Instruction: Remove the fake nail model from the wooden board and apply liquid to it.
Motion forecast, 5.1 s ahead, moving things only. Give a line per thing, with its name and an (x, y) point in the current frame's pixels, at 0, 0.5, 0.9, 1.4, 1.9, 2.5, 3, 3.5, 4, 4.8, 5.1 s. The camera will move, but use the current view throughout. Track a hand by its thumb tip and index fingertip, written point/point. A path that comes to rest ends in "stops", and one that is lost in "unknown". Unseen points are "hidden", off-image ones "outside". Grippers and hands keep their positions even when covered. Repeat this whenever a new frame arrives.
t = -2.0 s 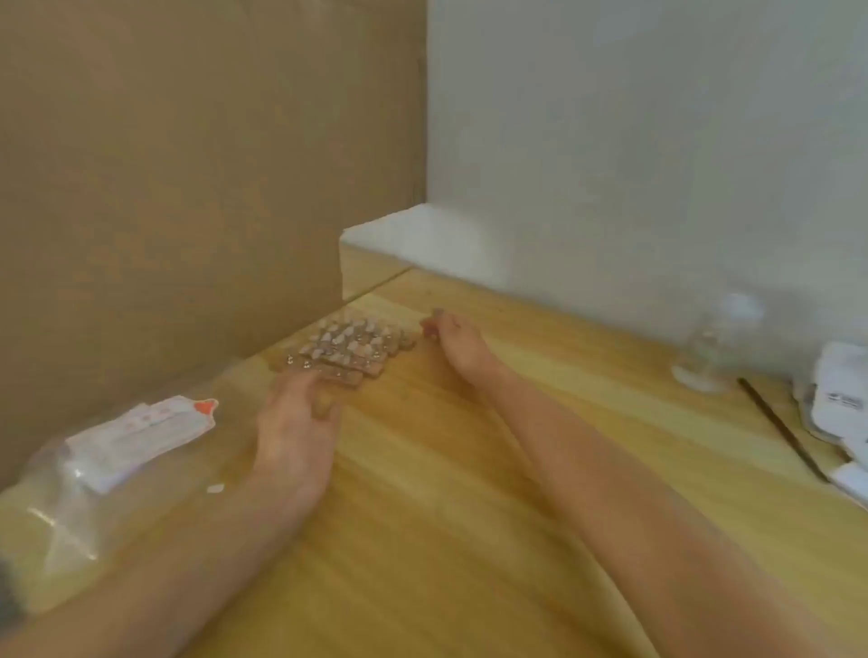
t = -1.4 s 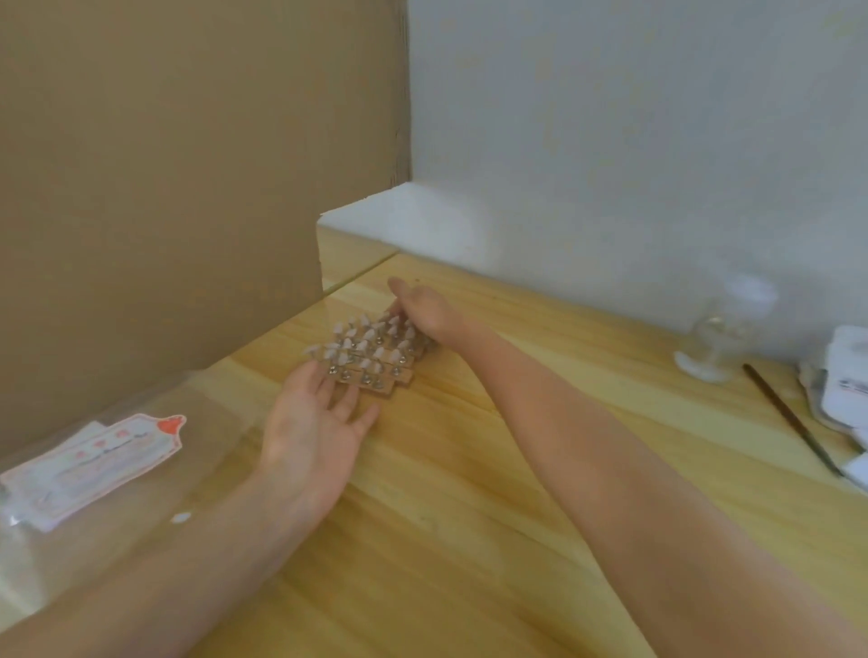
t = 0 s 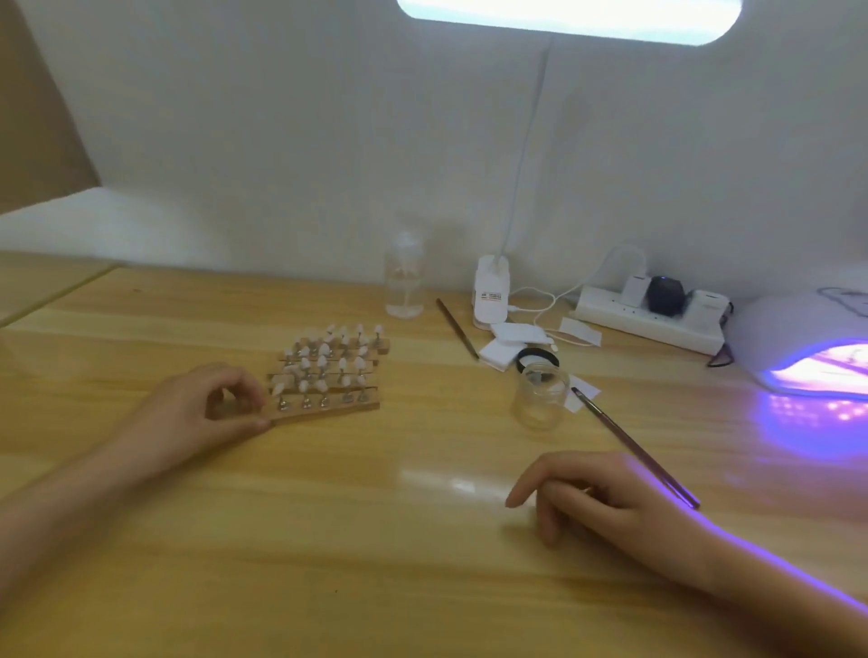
wooden nail holder board: (323, 407) (519, 470) (529, 468) (515, 472) stops
brown nail brush: (635, 448) (635, 448) (638, 448) (643, 430) (645, 412) (643, 384) (576, 342) (549, 365) (580, 357) (575, 364) (568, 365)
small clear glass jar: (540, 396) (540, 396) (540, 396) (540, 396) (536, 397) (505, 400) stops
fake nail on metal stand: (281, 395) (481, 458) (486, 452) (488, 452) (488, 452) (488, 452) (459, 452) (471, 457) (474, 358) (482, 377) (485, 379)
fake nail on metal stand: (305, 395) (508, 458) (514, 455) (500, 457) stops
left hand: (264, 431)/(263, 410) (476, 484)/(471, 459) (475, 478)/(476, 449) (485, 401)/(497, 381) (534, 418)/(534, 378) (471, 491)/(483, 436) (467, 470)/(464, 444) (473, 466)/(470, 458) (481, 370)/(472, 365) (482, 384)/(478, 380) (484, 385)/(479, 382)
right hand: (544, 481)/(512, 503) (554, 484)/(559, 463) (610, 423)/(625, 417) (635, 430)/(653, 424) (641, 409)/(618, 392) (625, 386)/(616, 383) (573, 333)/(577, 338) (543, 362)/(546, 365) (582, 343)/(587, 354) (581, 352)/(586, 362) (574, 354)/(579, 366)

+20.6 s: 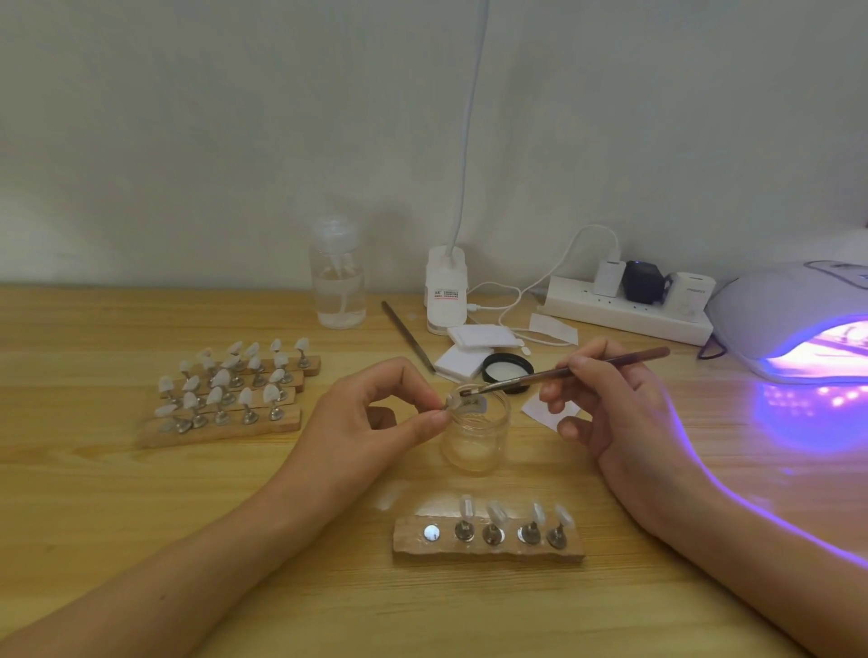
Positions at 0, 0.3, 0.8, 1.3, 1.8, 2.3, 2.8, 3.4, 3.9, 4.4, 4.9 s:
brown nail brush: (564, 372) (565, 370) (561, 374) (556, 375) (555, 373) (568, 367) (566, 374) (559, 375) (618, 366) (634, 369) (591, 354)
fake nail on metal stand: (453, 404) (453, 403) (453, 402) (450, 403) (451, 407) (453, 404) (455, 403) (453, 405) (454, 404) (454, 404) (439, 392)
right hand: (560, 354)/(568, 374) (562, 352)/(570, 371) (554, 354)/(562, 371) (555, 354)/(560, 376) (556, 356)/(563, 371) (566, 351)/(571, 370) (561, 357)/(569, 375) (560, 358)/(561, 377) (610, 356)/(618, 375) (621, 366)/(626, 365) (601, 336)/(615, 358)

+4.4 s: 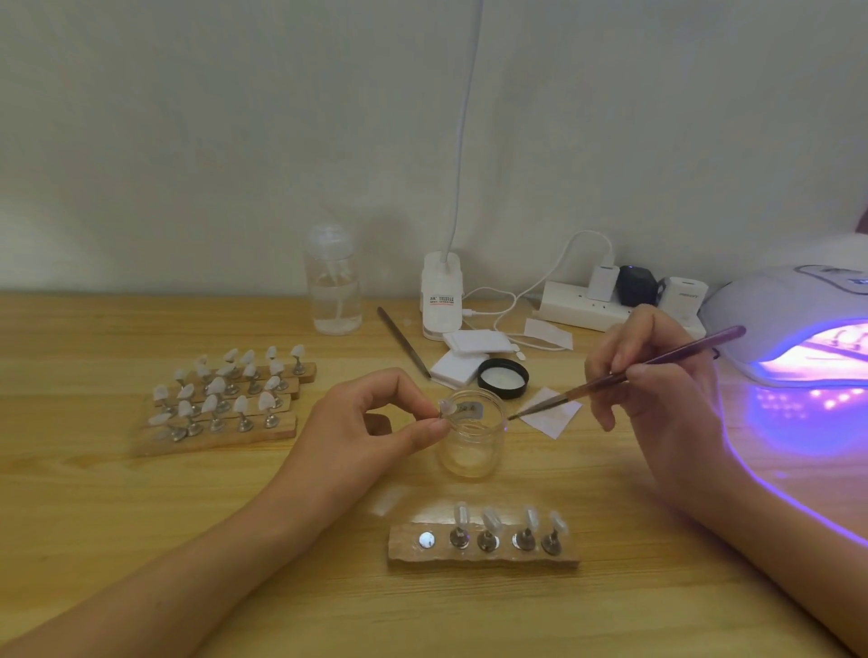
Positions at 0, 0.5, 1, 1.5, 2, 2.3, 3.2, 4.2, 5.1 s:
brown nail brush: (627, 374) (585, 360) (577, 369) (570, 371) (570, 372) (570, 374) (544, 377) (566, 371) (554, 378)
fake nail on metal stand: (448, 411) (433, 399) (419, 506) (431, 537) (425, 529) stops
fake nail on metal stand: (460, 528) (460, 528) (460, 528) (460, 528) (462, 530) (466, 524) (460, 533) (430, 387) (447, 409)
left hand: (453, 426)/(436, 423) (439, 415)/(431, 406) (439, 520)/(436, 505) (447, 550)/(455, 529) (463, 565)/(470, 523) (471, 538)/(470, 521) (458, 539)/(459, 539) (436, 400)/(436, 390) (443, 419)/(430, 415)
right hand: (614, 371)/(618, 371) (594, 342)/(608, 364) (584, 346)/(604, 370) (578, 349)/(590, 369) (573, 348)/(588, 371) (577, 349)/(586, 370) (522, 368)/(534, 383) (576, 352)/(582, 369) (558, 356)/(568, 377)

